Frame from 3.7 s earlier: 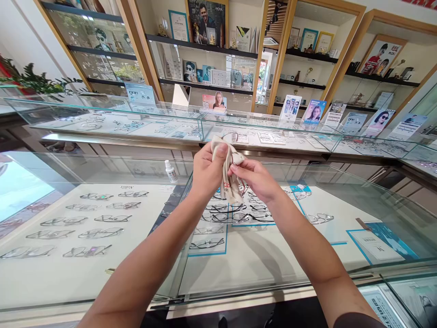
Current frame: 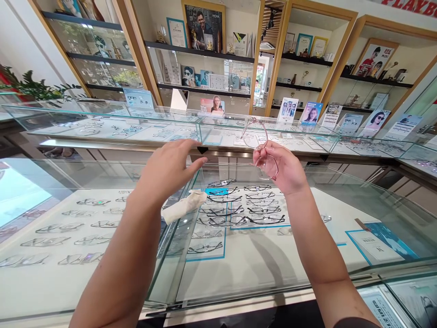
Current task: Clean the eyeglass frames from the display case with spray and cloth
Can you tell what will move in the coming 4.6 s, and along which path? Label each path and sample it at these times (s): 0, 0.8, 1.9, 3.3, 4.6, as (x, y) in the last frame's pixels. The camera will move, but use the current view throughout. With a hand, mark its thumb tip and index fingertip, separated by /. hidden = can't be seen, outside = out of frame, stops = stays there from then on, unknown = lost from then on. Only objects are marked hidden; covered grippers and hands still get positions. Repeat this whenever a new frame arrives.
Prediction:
pink-rimmed eyeglasses: (261, 148) (247, 167) (232, 140) stops
left hand: (208, 162)/(202, 146) (244, 183)/(236, 156) (223, 151)/(207, 129) (222, 151)/(198, 136) (220, 149)/(203, 136)
right hand: (265, 148)/(265, 156) (252, 167)/(256, 177) (248, 153)/(258, 136) (242, 155)/(254, 142) (245, 154)/(260, 144)

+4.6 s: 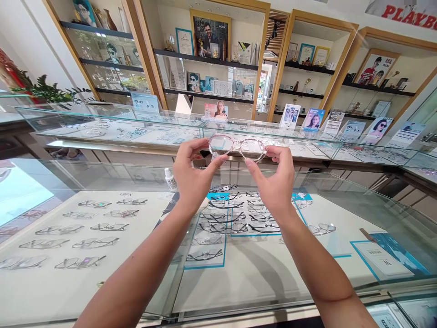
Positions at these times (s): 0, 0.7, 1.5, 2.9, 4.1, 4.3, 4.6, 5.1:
left hand: (226, 155)/(208, 142) (225, 156)/(207, 142) (226, 157)/(205, 144) (226, 158)/(209, 143) (224, 158)/(200, 138) (223, 156)/(200, 137) (227, 159)/(202, 143) (226, 158)/(204, 141)
right hand: (250, 160)/(265, 151) (249, 161)/(264, 151) (249, 162)/(260, 151) (252, 161)/(267, 150) (252, 162)/(262, 147) (253, 164)/(260, 147) (262, 158)/(264, 145) (265, 154)/(264, 150)

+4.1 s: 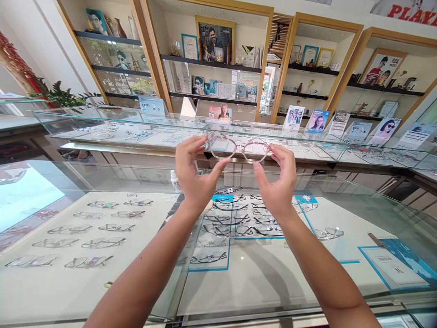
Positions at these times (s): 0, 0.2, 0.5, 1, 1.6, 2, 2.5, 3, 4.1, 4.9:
pink-rimmed eyeglasses: (239, 148) (237, 148) (240, 149) (239, 150) (243, 156) (246, 161) (245, 164) (248, 176) (330, 235) (332, 237)
left hand: (230, 160)/(207, 140) (230, 158)/(207, 139) (233, 161)/(209, 146) (232, 160)/(210, 143) (236, 163)/(221, 147) (239, 167)/(224, 146) (240, 173)/(233, 150) (245, 183)/(236, 149) (243, 181)/(236, 159) (242, 188)/(240, 187)
right hand: (259, 164)/(269, 149) (260, 166)/(267, 149) (269, 160)/(270, 147) (272, 156)/(270, 151) (271, 157)/(274, 159) (266, 161)/(266, 156) (260, 171)/(258, 173) (253, 179)/(255, 182) (329, 207)/(333, 209) (326, 215)/(330, 219)

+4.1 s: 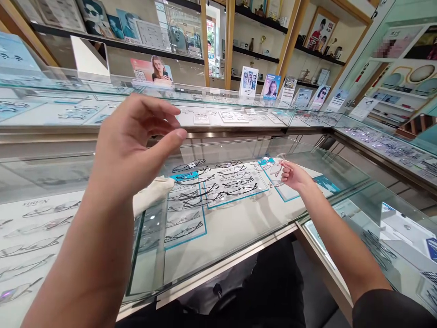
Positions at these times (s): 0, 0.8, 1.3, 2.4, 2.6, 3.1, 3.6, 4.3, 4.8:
thin rose-gold eyeglasses: (269, 167) (269, 167) (275, 167) (244, 144) (208, 135) (186, 130) (189, 125) (203, 128) (206, 118)
left hand: (194, 141)/(180, 117) (196, 151)/(193, 151) (202, 150)/(198, 153) (200, 144)/(197, 150) (195, 137)/(196, 140) (198, 133)/(194, 136) (194, 127)/(188, 131) (166, 122)/(166, 125) (149, 113)/(147, 105)
right hand: (280, 161)/(282, 163) (279, 169)/(281, 171) (278, 160)/(280, 162) (258, 126)/(258, 126) (230, 117)/(228, 117) (208, 113)/(204, 116) (192, 130)/(195, 134) (206, 132)/(210, 136) (209, 123)/(215, 128)

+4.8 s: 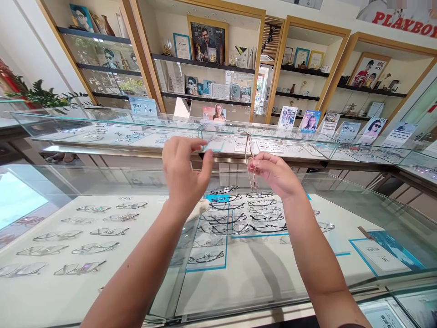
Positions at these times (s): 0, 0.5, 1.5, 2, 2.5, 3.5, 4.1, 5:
thin rose-gold eyeglasses: (251, 162) (247, 162) (259, 161) (258, 155) (249, 168) (237, 197) (228, 202) (244, 192)
small white spray bottle: (172, 181) (172, 181) (172, 181) (172, 181) (170, 184) (203, 205) (214, 204) (195, 191)
left hand: (210, 153)/(210, 147) (240, 172)/(247, 166) (241, 172)/(238, 173) (181, 170)/(179, 167) (178, 188)/(173, 184) (200, 182)/(215, 205) (217, 191)/(222, 205) (201, 183)/(205, 189)
right hand: (252, 162)/(255, 166) (252, 160)/(252, 163) (269, 149)/(269, 150) (266, 150)/(268, 151) (246, 170)/(252, 174) (236, 200)/(239, 204) (229, 206)/(232, 211) (245, 193)/(247, 196)

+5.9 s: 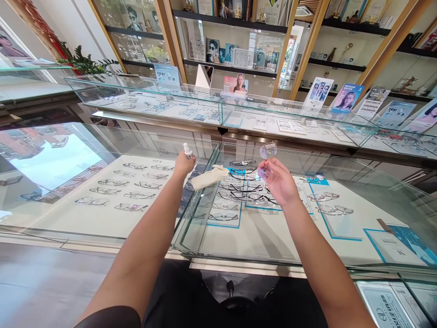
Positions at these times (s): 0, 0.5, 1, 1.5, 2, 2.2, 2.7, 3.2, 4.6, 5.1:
beige cleaning cloth: (208, 179) (208, 179) (207, 179) (207, 170) (219, 154) (235, 156) (242, 160) (238, 170) (243, 179) (249, 171)
thin rose-gold eyeglasses: (266, 161) (265, 162) (263, 163) (262, 165) (263, 164) (263, 164) (258, 169) (256, 170) (248, 171) (248, 172)
right hand: (269, 163)/(268, 165) (268, 163)/(267, 166) (266, 164)/(266, 168) (264, 164)/(266, 168) (265, 163)/(266, 168) (264, 165)/(265, 169) (261, 170)/(261, 174) (259, 172)/(260, 177) (247, 176)/(250, 183) (246, 177)/(249, 184)

